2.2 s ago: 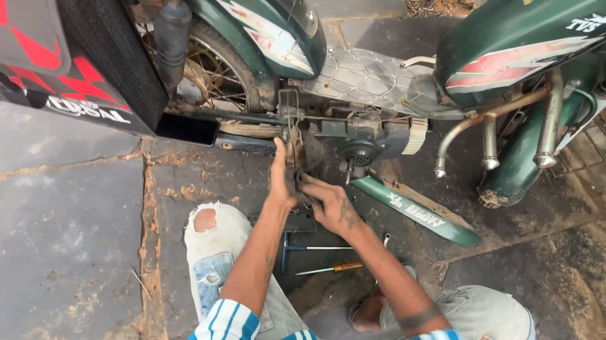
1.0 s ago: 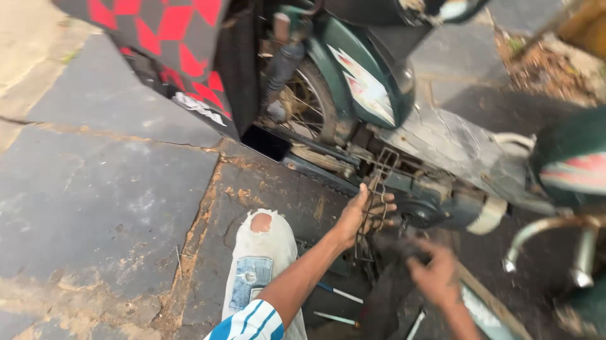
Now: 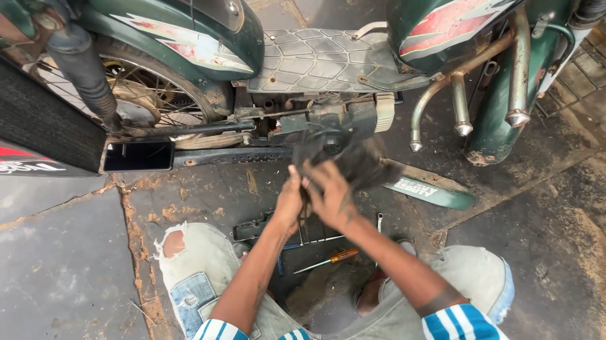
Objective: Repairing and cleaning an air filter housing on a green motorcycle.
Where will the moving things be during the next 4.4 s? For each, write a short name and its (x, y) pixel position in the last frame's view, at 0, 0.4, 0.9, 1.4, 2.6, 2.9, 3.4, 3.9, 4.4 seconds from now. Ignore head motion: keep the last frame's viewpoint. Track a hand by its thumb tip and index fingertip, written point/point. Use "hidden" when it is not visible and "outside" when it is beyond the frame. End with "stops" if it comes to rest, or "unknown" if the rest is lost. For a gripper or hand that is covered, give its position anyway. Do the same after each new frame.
black plastic grid frame: (307, 194) (275, 174) (280, 162) (271, 189) (296, 185) (319, 191) (300, 195) (300, 194) (312, 207)
dark cleaning rag: (346, 162) (313, 214) (326, 223) (301, 171) (302, 281) stops
dark air filter housing cover: (260, 229) (260, 229) (260, 229) (260, 229) (260, 229) (260, 229) (264, 226) (270, 224) (297, 196)
left hand: (295, 165)/(321, 159) (257, 158)/(273, 157) (248, 155)/(278, 138) (254, 161)/(280, 153) (272, 172)/(293, 164) (292, 190)/(324, 181) (269, 226)/(265, 242) (269, 227)/(269, 230) (297, 204)/(293, 194)
right hand: (307, 183)/(305, 165) (292, 228)/(304, 199) (317, 201)/(332, 193) (284, 205)/(267, 183) (324, 236)/(325, 198) (309, 200)/(319, 181) (307, 215)/(318, 180) (307, 214)/(316, 181) (297, 207)/(314, 184)

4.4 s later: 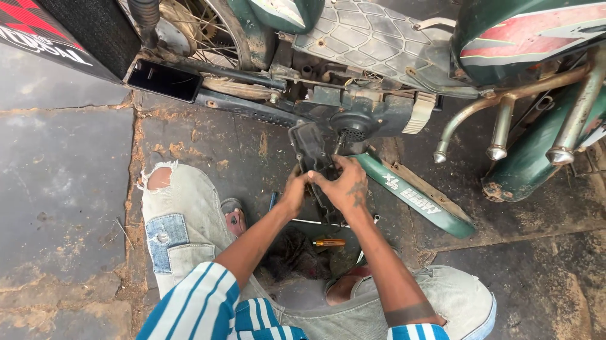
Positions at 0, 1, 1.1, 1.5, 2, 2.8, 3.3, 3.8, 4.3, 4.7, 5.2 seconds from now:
black plastic grid frame: (327, 179) (317, 165) (317, 160) (310, 163) (321, 172) (280, 160) (270, 172) (261, 175) (256, 178) stops
dark air filter housing cover: (314, 165) (312, 162) (311, 162) (309, 163) (321, 172) (281, 161) (271, 172) (261, 175) (256, 178) stops
dusty air filter housing base: (292, 149) (292, 149) (292, 149) (292, 149) (292, 149) (292, 149) (292, 149) (307, 163) (292, 142) (303, 163) (290, 155)
dark foam air filter: (339, 259) (339, 259) (339, 259) (339, 259) (339, 259) (339, 259) hidden hidden hidden (329, 265) (326, 247)
left hand: (311, 175)/(309, 165) (320, 162)/(321, 156) (317, 160)/(321, 153) (317, 160)/(318, 153) (327, 168)/(328, 160) (273, 155)/(274, 156) (283, 185)/(267, 183) (274, 190)/(253, 192) (326, 182)/(306, 172) (308, 200)/(302, 185) (307, 191)/(305, 181)
right hand: (313, 174)/(335, 158) (334, 160)/(337, 156) (339, 158)/(339, 154) (329, 162)/(335, 154) (332, 148)/(346, 137) (311, 195)/(323, 171) (296, 203)/(303, 196) (330, 211)/(338, 209) (317, 212)/(317, 204) (330, 242)/(334, 233) (333, 243)/(335, 239)

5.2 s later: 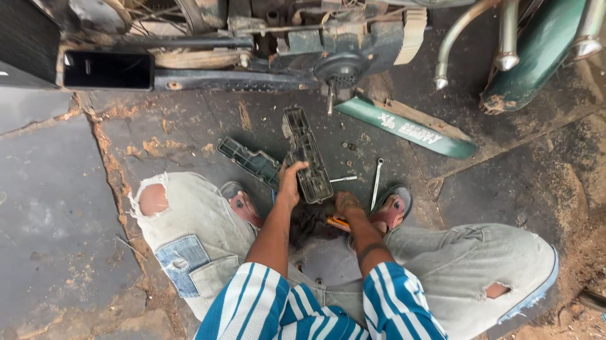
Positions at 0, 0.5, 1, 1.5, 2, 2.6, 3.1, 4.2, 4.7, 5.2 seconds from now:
dusty air filter housing base: (307, 156) (288, 169) (283, 183) (304, 186) (428, 260) (372, 299) hidden (310, 161) (256, 146) (299, 148)
dark foam air filter: (331, 210) (409, 103) (404, 161) outside (404, 87) (354, 70) (372, 145) (358, 56) (304, 111) (334, 128)
left hand: (305, 164)/(299, 153) (292, 155)/(298, 154) (292, 160)/(293, 158) (297, 140)/(290, 129) (303, 142)/(308, 119) (317, 159)/(319, 129) (322, 212)/(333, 163) (293, 117)/(313, 112) (286, 115)/(311, 106) (330, 138)/(330, 119)
right hand: (338, 205)/(339, 200) (473, 121)/(479, 108) (405, 146)/(419, 145) (478, 104)/(479, 109) (429, 108)/(420, 103) (381, 126)/(379, 102) (387, 153)/(381, 126) (385, 148)/(371, 115) (334, 173)/(306, 146) (340, 144)/(350, 100)

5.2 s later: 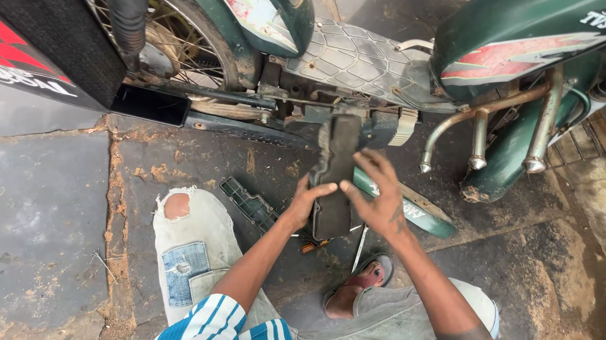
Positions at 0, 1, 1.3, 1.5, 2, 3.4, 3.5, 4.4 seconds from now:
dusty air filter housing base: (329, 178) (350, 196) (350, 201) (348, 199) (340, 189) (303, 157) (303, 157) (305, 148)
dark foam air filter: (337, 177) (354, 198) (351, 201) (349, 199) (341, 189) (304, 157) (304, 157) (307, 148)
left hand: (331, 186)/(332, 171) (344, 213)/(344, 181) (338, 211)/(347, 186) (335, 207)/(342, 184) (333, 199)/(340, 178) (298, 168)/(310, 162) (298, 169)/(309, 164) (289, 152)/(294, 141)
right hand: (339, 191)/(352, 157) (369, 152)/(384, 128) (367, 153)/(363, 142) (370, 149)/(367, 138) (364, 151)/(370, 137) (315, 213)/(316, 184) (310, 215)/(315, 183) (326, 189)/(318, 168)

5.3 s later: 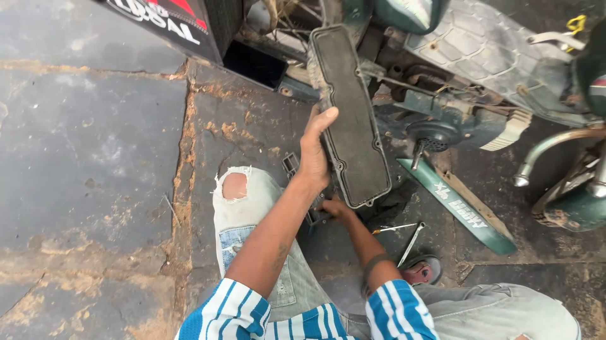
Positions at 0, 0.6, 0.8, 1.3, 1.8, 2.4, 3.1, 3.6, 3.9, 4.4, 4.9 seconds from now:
black plastic grid frame: (298, 179) (449, 157) (452, 154) (465, 166) hidden hidden hidden hidden hidden hidden hidden
dark air filter housing cover: (301, 187) (449, 157) (452, 154) (471, 164) (443, 154) (418, 151) (410, 160) (437, 165) (432, 189) (438, 210) (411, 180)
dusty air filter housing base: (347, 115) (367, 134) (404, 162) (412, 157) (394, 151) (387, 149) (384, 156) (410, 161) (412, 178) (426, 203) (402, 177)
dark foam air filter: (350, 115) (369, 135) (407, 162) (416, 158) hidden hidden hidden hidden hidden hidden hidden
left hand: (331, 112)/(340, 96) (352, 123)/(361, 110) (398, 154)/(390, 134) (403, 137)/(406, 131) (396, 134)/(380, 124) (395, 134)/(369, 120) (391, 140)/(368, 130) (422, 184)/(406, 119) (419, 211)/(429, 142) (403, 162)/(406, 169) (394, 145)/(407, 151)
right hand: (318, 207)/(325, 197) (450, 204)/(439, 177) (453, 196)/(444, 170) (473, 192)/(453, 156) (424, 207)/(445, 162) (406, 210)/(429, 163) (394, 208)/(419, 158) (414, 193)/(418, 170) (426, 188)/(433, 168) (465, 178)/(429, 167) (437, 157)/(412, 163)

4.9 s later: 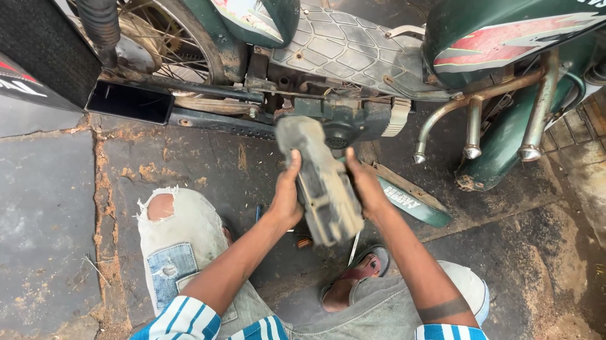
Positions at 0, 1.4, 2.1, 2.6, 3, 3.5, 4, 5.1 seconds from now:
dark air filter housing cover: (320, 181) (216, 136) (230, 142) (236, 138) (246, 142) (248, 143) (240, 147) (308, 181)
dusty air filter housing base: (320, 179) (235, 123) (247, 130) (252, 129) (261, 133) (265, 133) (255, 139) (321, 175)
left hand: (296, 153)/(318, 155) (236, 133)/(236, 117) (246, 129)/(245, 125) (252, 127)/(244, 129) (267, 132)/(256, 128) (269, 135)/(255, 127) (259, 135)/(250, 129) (326, 180)/(316, 161)
right hand: (348, 155)/(332, 164) (308, 211)/(313, 201) (296, 194)/(297, 191) (303, 210)/(302, 210) (289, 195)/(286, 199) (281, 180)/(273, 185) (299, 189)/(288, 187) (370, 168)/(361, 158)

